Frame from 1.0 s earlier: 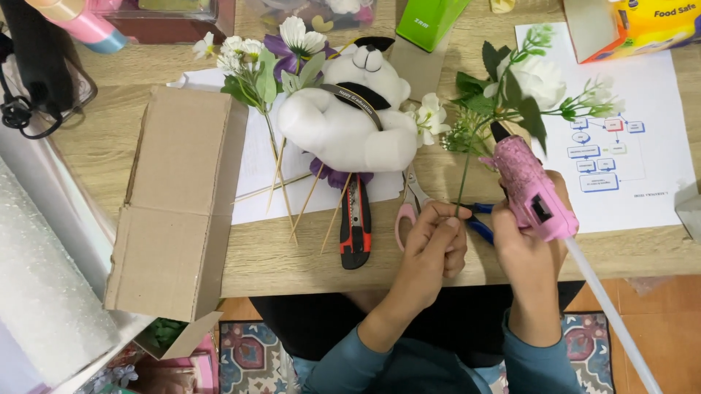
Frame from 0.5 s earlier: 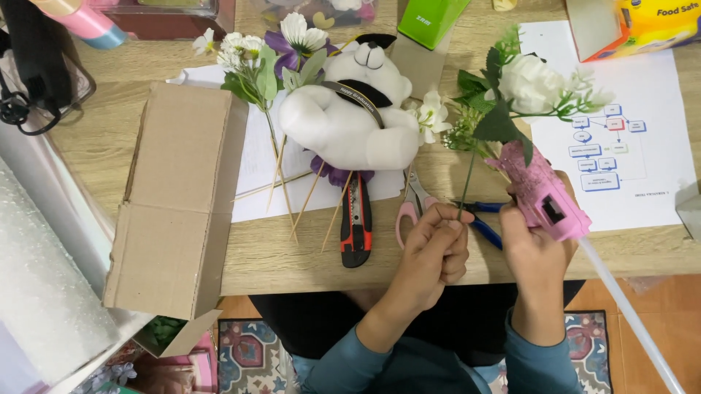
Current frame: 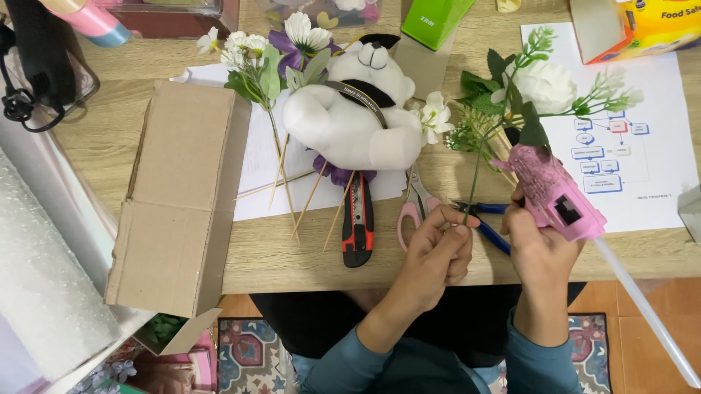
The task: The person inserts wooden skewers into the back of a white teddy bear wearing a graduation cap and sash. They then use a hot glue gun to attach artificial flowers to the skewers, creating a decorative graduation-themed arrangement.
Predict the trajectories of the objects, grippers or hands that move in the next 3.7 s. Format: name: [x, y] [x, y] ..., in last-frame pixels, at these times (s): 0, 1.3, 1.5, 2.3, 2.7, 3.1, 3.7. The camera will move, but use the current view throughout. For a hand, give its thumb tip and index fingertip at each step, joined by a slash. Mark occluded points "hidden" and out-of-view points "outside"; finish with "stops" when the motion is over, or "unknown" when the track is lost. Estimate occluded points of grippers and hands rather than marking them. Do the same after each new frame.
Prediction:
pink hot glue gun: [550, 190] [610, 145] [605, 150] stops
white artificial rose with leafy stem: [521, 101] [460, 88] [466, 94] [492, 101] [495, 106] [539, 105] outside
left hand: [466, 226]/[474, 227] [430, 213]/[442, 212] [437, 214]/[448, 215] [448, 219]/[461, 220] [460, 222]/[472, 223] [464, 236]/[477, 222] [206, 252]/[217, 205]
right hand: [511, 214]/[516, 209] [612, 158]/[621, 171] [588, 165]/[595, 166] [572, 170]/[556, 175] [500, 204]/[495, 194] [483, 195]/[486, 198] [533, 98]/[524, 104]

